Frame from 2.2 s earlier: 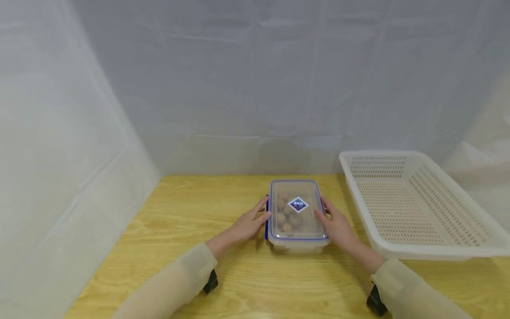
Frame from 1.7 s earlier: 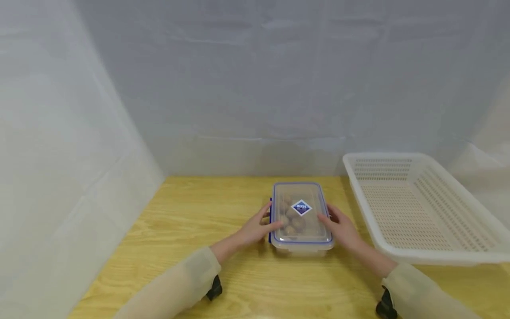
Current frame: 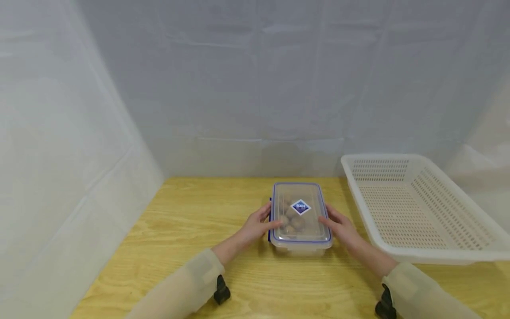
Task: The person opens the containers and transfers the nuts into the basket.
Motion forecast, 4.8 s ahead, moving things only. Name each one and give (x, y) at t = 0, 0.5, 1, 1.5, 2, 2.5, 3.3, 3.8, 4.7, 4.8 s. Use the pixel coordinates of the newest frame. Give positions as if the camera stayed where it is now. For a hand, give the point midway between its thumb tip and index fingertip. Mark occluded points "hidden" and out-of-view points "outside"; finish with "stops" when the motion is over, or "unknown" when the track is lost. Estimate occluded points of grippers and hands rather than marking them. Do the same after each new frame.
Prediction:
clear plastic lid with blue seal: (300, 213) (301, 212) (301, 209) (300, 204) (299, 196) (297, 184) (293, 184) (291, 188) (285, 204) (284, 203)
left hand: (270, 208) (269, 208) (269, 206) (269, 203) (264, 194) (260, 185) (255, 185) (253, 190) (247, 196) (246, 197)
right hand: (313, 208) (313, 208) (314, 206) (316, 200) (316, 192) (314, 185) (309, 187) (311, 190) (305, 198) (303, 199)

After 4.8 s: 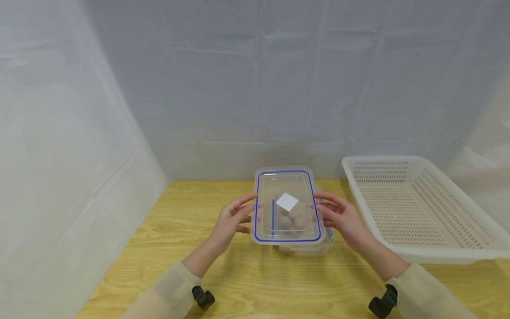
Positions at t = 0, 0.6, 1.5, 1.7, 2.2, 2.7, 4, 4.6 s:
clear plastic lid with blue seal: (287, 205) (268, 210) (222, 211) (217, 213) (213, 222) (214, 229) stops
left hand: (249, 199) (235, 204) (193, 209) (189, 211) (187, 220) (188, 228) (192, 205) (233, 199)
right hand: (305, 201) (288, 206) (239, 208) (233, 209) (230, 216) (230, 225) (237, 222) (266, 221)

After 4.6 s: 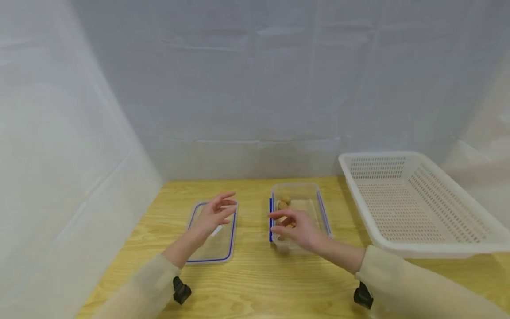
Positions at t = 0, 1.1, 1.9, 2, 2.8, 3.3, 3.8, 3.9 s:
walnut: (285, 241) (285, 241) (285, 241) (285, 241) (284, 239) (291, 234) (309, 218) (314, 216)
left hand: (230, 199) (267, 204) unknown
right hand: (263, 221) (278, 226) (277, 235) (277, 236) (275, 237) (281, 231) (299, 216) (302, 215)

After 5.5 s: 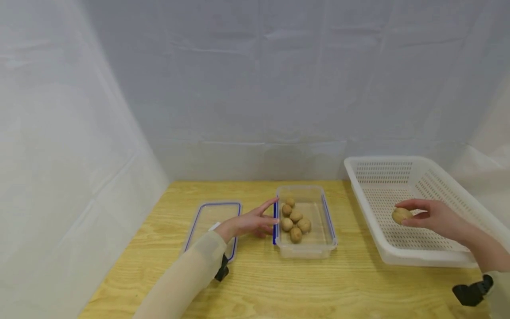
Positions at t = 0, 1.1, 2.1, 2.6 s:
walnut: (402, 215) (396, 238) stops
right hand: (388, 211) (381, 232) (375, 204) (346, 203)

